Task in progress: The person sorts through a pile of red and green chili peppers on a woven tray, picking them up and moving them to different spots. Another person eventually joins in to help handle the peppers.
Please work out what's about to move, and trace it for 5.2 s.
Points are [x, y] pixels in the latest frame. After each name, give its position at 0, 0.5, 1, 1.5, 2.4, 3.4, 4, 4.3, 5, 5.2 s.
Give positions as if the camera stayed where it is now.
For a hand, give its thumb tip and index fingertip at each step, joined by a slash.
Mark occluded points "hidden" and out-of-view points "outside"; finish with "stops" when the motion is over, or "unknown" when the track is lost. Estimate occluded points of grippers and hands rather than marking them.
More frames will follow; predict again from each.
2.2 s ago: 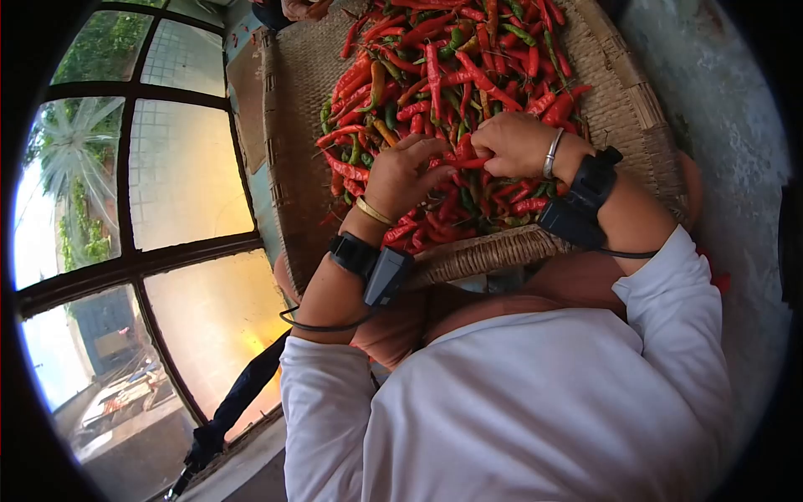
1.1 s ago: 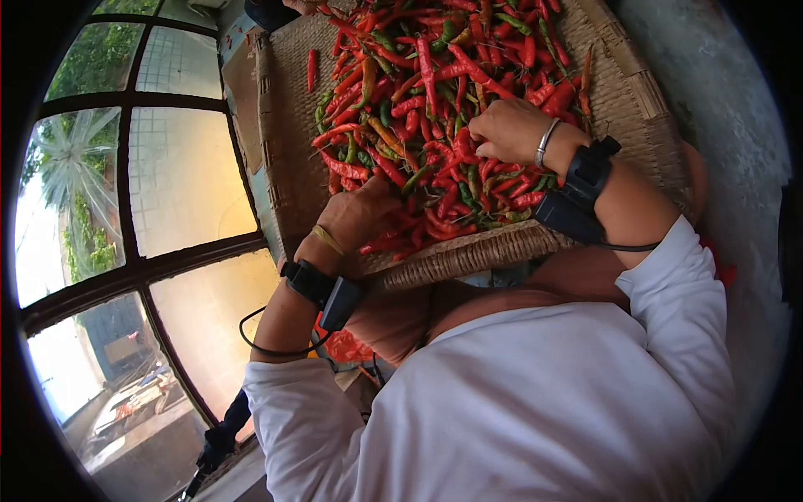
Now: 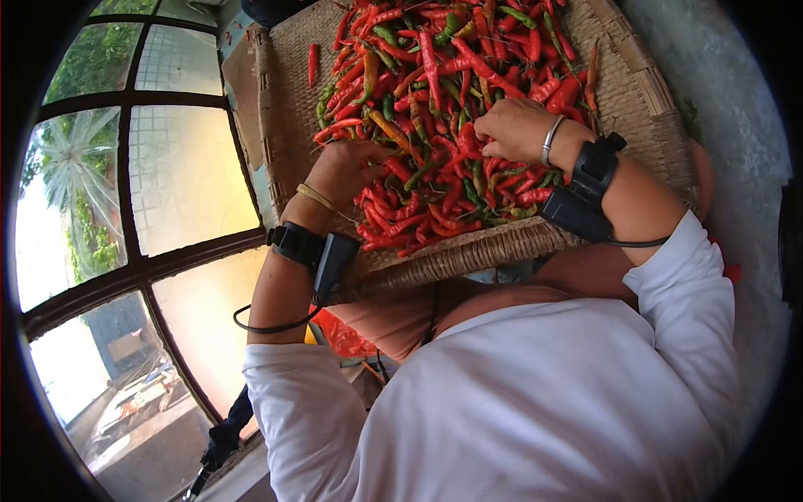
left hand: [380, 171]/[386, 154] [369, 207]/[378, 204] [293, 56]/[294, 36] [405, 227]/[407, 207] [410, 213]/[406, 203] [458, 176]/[458, 168] [410, 134]/[408, 126] [444, 170]/[443, 151] [453, 173]/[446, 146] [453, 167]/[443, 144]

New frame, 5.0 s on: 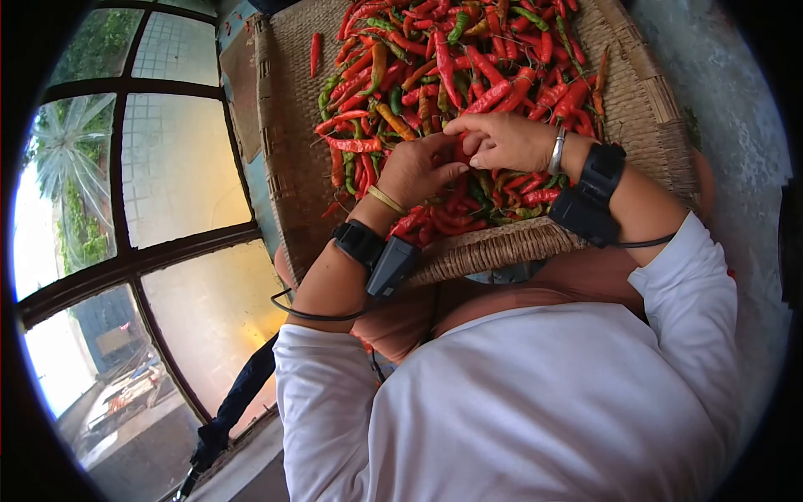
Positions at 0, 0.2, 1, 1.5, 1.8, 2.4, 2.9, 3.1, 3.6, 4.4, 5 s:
short red chili pepper: hidden hidden [460, 151] [452, 145] [414, 117] hidden hidden hidden hidden hidden hidden
red chili pepper: hidden hidden hidden hidden hidden hidden [494, 143] [482, 145] [462, 141] [469, 140] hidden
left hand: [461, 170]/[454, 143] [461, 164]/[450, 140] [465, 164]/[465, 161] [451, 157]/[449, 160] [407, 117]/[411, 126] [493, 161]/[492, 141] [475, 163]/[471, 149] [459, 153]/[462, 144] [445, 155]/[449, 148] [461, 159]/[457, 160] [393, 86]/[395, 81]
right hand: [477, 161]/[454, 137] [471, 159]/[450, 138] [472, 148]/[478, 144] [469, 115]/[488, 126] [474, 120]/[483, 122] [491, 121]/[495, 119] [492, 123]/[497, 120] [489, 122]/[495, 117] [482, 139]/[482, 126] [480, 132]/[486, 130] [479, 97]/[487, 108]

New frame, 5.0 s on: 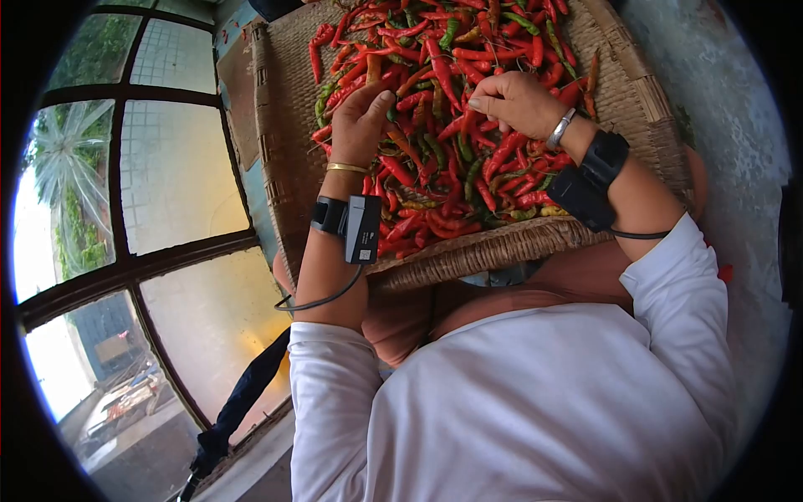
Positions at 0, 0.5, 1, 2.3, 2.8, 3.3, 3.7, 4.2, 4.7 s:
left hand: [386, 92]/[389, 87] [434, 152]/[442, 133] [449, 144]/[449, 128] [453, 161]/[468, 144] [448, 173]/[462, 152] [448, 175]/[450, 161] [440, 162]/[437, 147] [432, 128]/[431, 133] [427, 120]/[431, 135]
right hand: [470, 101]/[479, 112] [472, 115]/[473, 114] [464, 150]/[469, 143] [473, 134]/[477, 132] [479, 138]/[480, 134] [480, 141]/[484, 136] [480, 144]/[485, 139] [462, 145]/[463, 137] [476, 152]/[472, 142]

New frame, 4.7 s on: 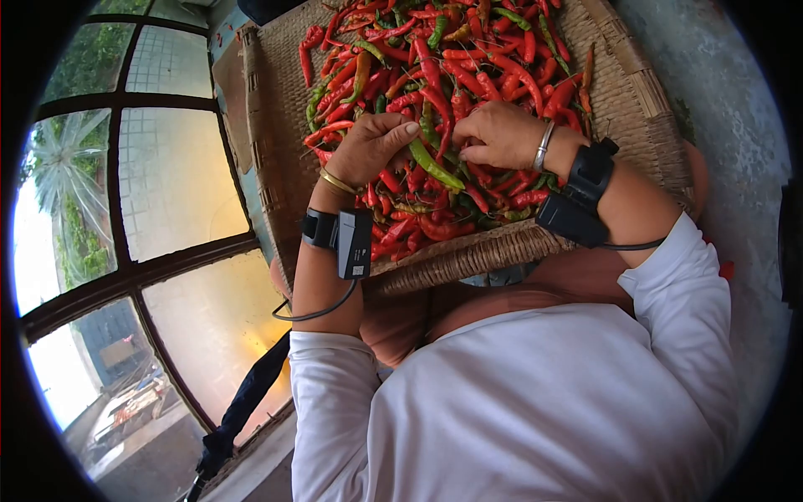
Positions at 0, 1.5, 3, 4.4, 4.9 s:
curved green chili pepper: hidden [435, 147] [457, 108] stops
left hand: [415, 123]/[421, 138] [423, 146]/[433, 124] [438, 146]/[444, 126] [304, 86]/[311, 80] [450, 152]/[446, 131]

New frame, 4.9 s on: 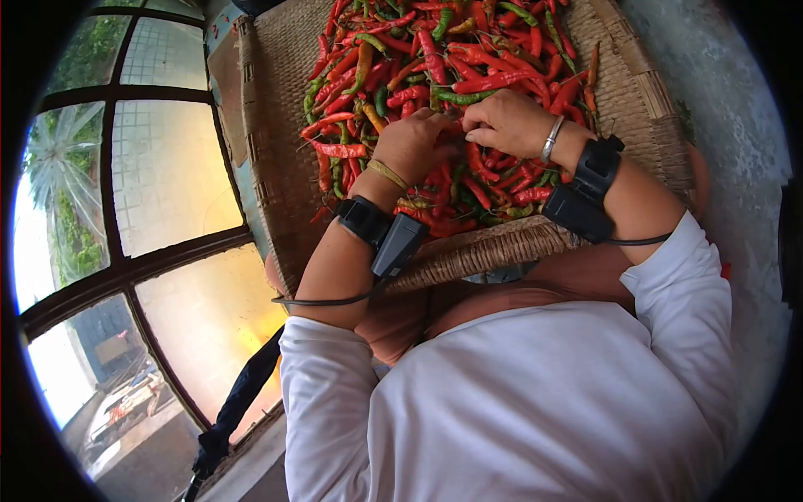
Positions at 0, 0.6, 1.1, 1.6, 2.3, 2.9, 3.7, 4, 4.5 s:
straight red chili pepper: [452, 131] [442, 128] [416, 116] [373, 89] hidden hidden hidden hidden hidden
long red chili pepper: hidden hidden hidden hidden hidden hidden [445, 99] [366, 73] hidden
left hand: [453, 146]/[448, 125] [430, 142]/[429, 128] [384, 127]/[384, 115] [348, 116]/[343, 107] [309, 89]/[308, 78] [466, 168]/[471, 147] [420, 114]/[424, 115] [326, 79]/[340, 74] [433, 153]/[417, 142]
right hand: [473, 135]/[473, 128] [474, 138]/[475, 133] [476, 144]/[479, 138] [474, 148]/[480, 142] [477, 153]/[481, 146] [489, 141]/[484, 138] [474, 145]/[474, 140] [476, 147]/[477, 142] [480, 151]/[480, 144]

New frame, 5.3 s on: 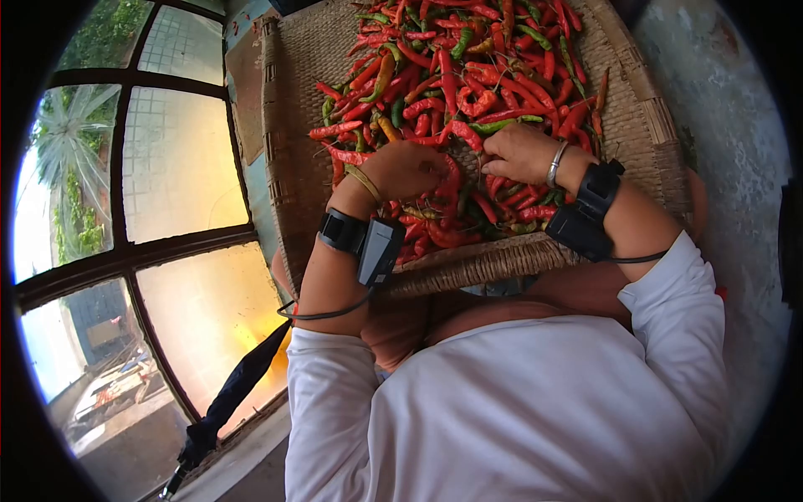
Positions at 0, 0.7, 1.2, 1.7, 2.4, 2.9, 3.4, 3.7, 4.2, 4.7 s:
curved green chili pepper: [498, 125] [498, 125] [498, 125] [498, 125] [498, 125] [478, 103] [484, 123] [458, 97] [453, 52] [453, 52]
left hand: [442, 176]/[444, 167] [454, 146]/[462, 127] [451, 152]/[450, 140] [423, 118]/[425, 115] [473, 161]/[470, 142] [468, 158]/[464, 147] [446, 144]/[445, 138] [405, 126]/[402, 120] [356, 133]/[347, 124] [380, 128]/[370, 110]
right hand: [488, 171]/[493, 163] [489, 171]/[491, 162] [485, 168]/[480, 154] [489, 172]/[484, 158] [490, 175]/[489, 162] [481, 154]/[468, 138] [492, 132]/[469, 110] [452, 114]/[439, 85] [435, 117]/[427, 114] [439, 130]/[433, 127]

